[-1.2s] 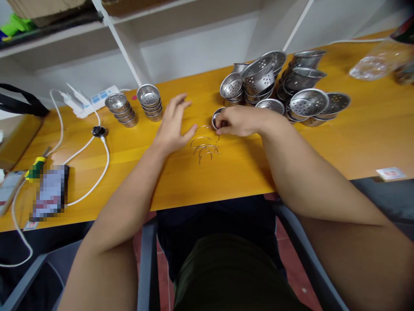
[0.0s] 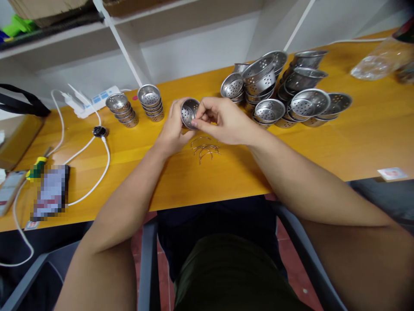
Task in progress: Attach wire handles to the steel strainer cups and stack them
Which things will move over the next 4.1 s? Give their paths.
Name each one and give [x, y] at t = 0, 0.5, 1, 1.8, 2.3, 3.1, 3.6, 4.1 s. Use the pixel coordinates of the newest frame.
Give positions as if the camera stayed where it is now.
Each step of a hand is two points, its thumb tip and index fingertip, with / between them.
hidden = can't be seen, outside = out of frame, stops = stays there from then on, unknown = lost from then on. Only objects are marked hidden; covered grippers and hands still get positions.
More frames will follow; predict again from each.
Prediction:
perforated steel strainer cup: [190, 113] [180, 120] [177, 108] [174, 110] stops
perforated steel strainer cup: [232, 86] [232, 86] [232, 82] [187, 124] [187, 126] [186, 113] [175, 105] [176, 105]
perforated steel strainer cup: hidden hidden hidden [232, 92] [232, 92] [232, 92] [232, 92] [220, 100]
left hand: [203, 128]/[193, 101] [188, 127]/[173, 106] [181, 120]/[178, 118] [197, 141]/[192, 114] [201, 142]/[194, 115] [187, 124]/[180, 114] [196, 135]/[186, 134] [195, 133]/[187, 130]
right hand: [184, 124]/[195, 124] [196, 132]/[197, 131] [215, 103]/[214, 95] [189, 137]/[193, 139] [188, 134]/[200, 130] [190, 118]/[193, 117] [179, 111]/[176, 107] [208, 103]/[209, 105]

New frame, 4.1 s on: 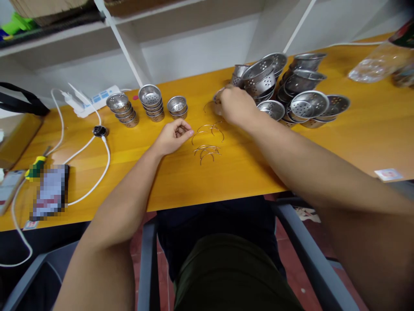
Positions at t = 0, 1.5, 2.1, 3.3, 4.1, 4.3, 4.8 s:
perforated steel strainer cup: [220, 101] [187, 124] [187, 122] [188, 94] [176, 100] stops
left hand: [196, 134]/[188, 130] [197, 137]/[190, 118] [198, 138]/[192, 116] [191, 135]/[184, 117] [194, 143]/[187, 114] [194, 146]/[189, 119] [198, 146]/[191, 119]
right hand: [208, 104]/[209, 106] [191, 131]/[194, 137] [190, 131]/[194, 132] [192, 110]/[192, 111] [191, 127]/[188, 130] [195, 141]/[196, 143] [186, 136]/[196, 133]

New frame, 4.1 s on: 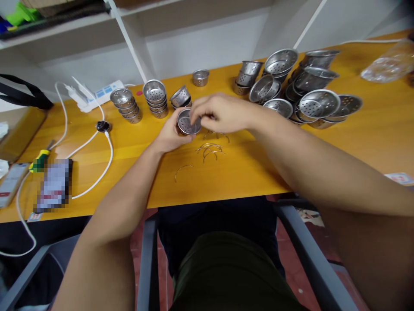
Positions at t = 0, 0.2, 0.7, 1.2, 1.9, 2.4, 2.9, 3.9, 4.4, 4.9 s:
perforated steel strainer cup: [188, 122] [187, 124] [191, 123] [187, 122] [114, 91] [117, 89] stops
perforated steel strainer cup: [215, 115] [215, 115] [215, 115] [215, 115] [215, 115] [219, 115] [213, 114] [196, 118] [191, 112] [188, 112]
left hand: [197, 141]/[190, 111] [197, 144]/[192, 116] [201, 144]/[195, 116] [196, 142]/[189, 112] [131, 102]/[98, 87] [182, 114]/[174, 92] [180, 107]/[181, 97] [199, 133]/[197, 109] [202, 129]/[188, 102] [195, 129]/[182, 102]
right hand: [194, 124]/[191, 128] [198, 139]/[199, 140] [189, 133]/[199, 130] [208, 135]/[211, 134] [191, 170]/[183, 166] [213, 119]/[210, 112] [215, 121]/[214, 120] [191, 121]/[208, 128] [201, 107]/[212, 124] [203, 134]/[206, 134]

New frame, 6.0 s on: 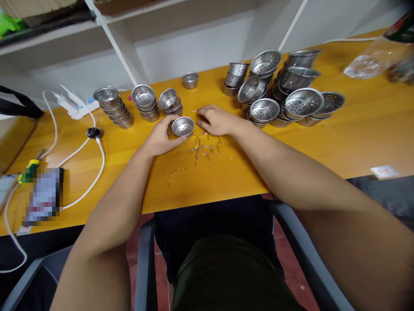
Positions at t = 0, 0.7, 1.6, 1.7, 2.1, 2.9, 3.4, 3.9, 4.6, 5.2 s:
perforated steel strainer cup: [182, 127] [187, 124] [194, 110] stops
perforated steel strainer cup: [190, 80] [190, 80] [190, 80] [190, 80] [190, 82] [193, 85] [194, 66] [181, 122] [185, 125] [190, 129]
left hand: [185, 139]/[181, 120] [187, 137]/[182, 118] [189, 146]/[191, 149] [191, 142]/[192, 145] [187, 137]/[186, 138] [188, 140]/[186, 140] [188, 129]/[178, 107] [192, 136]/[182, 109] [197, 139]/[187, 113] [205, 144]/[192, 119]
right hand: [197, 123]/[192, 118] [196, 131]/[194, 130] [201, 103]/[197, 95] [198, 98]/[195, 89] [189, 95]/[191, 92] [190, 100]/[191, 95] [193, 73]/[194, 76] [189, 138]/[180, 132] [191, 129]/[190, 131] [188, 120]/[183, 120]

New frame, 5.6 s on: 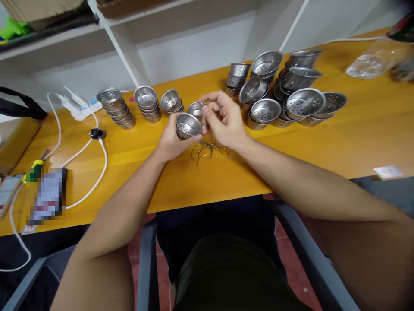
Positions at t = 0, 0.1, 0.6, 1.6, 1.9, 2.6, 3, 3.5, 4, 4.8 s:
perforated steel strainer cup: [188, 126] [184, 125] [184, 119] [197, 104] stops
perforated steel strainer cup: [252, 90] [252, 90] [252, 90] hidden hidden [190, 127] [190, 136] [197, 137] [198, 138] [184, 121]
curved wire handle: [204, 111] [210, 96] hidden hidden hidden hidden hidden hidden hidden hidden
left hand: [202, 139]/[186, 116] [199, 138]/[182, 115] [190, 132]/[179, 111] [190, 130]/[186, 120] [189, 130]/[186, 120] [203, 147]/[191, 112] [206, 151]/[198, 128] [205, 153]/[205, 133] [204, 154]/[205, 134] [191, 135]/[177, 111]
right hand: [202, 105]/[193, 101] [207, 99]/[197, 96] [192, 131]/[187, 124] [233, 79]/[238, 59] unknown

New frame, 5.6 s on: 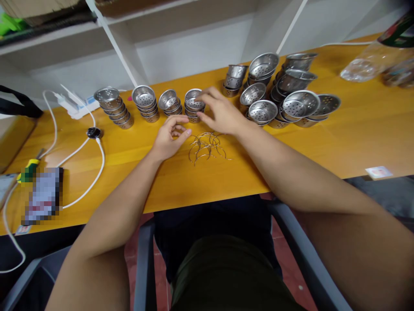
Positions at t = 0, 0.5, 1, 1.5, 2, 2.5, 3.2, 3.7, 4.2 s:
perforated steel strainer cup: [263, 111] [259, 114] [199, 120] [182, 121] [191, 131] [176, 120] [203, 82] [194, 94] [194, 94]
curved wire handle: hidden hidden hidden hidden [192, 126] [208, 113] hidden hidden hidden
left hand: [191, 133]/[187, 123] [189, 136]/[189, 126] [203, 148]/[188, 110] [191, 137]/[182, 110] [204, 148]/[195, 120] [187, 132]/[176, 113] [189, 133]/[183, 113] [191, 133]/[185, 117] [192, 135]/[187, 119]
right hand: [194, 113]/[192, 105] [259, 107]/[245, 107] [202, 110]/[198, 105] [187, 133]/[182, 134] [193, 123]/[180, 125] [204, 104]/[195, 101] [199, 102]/[193, 103] [195, 109]/[190, 100] unknown

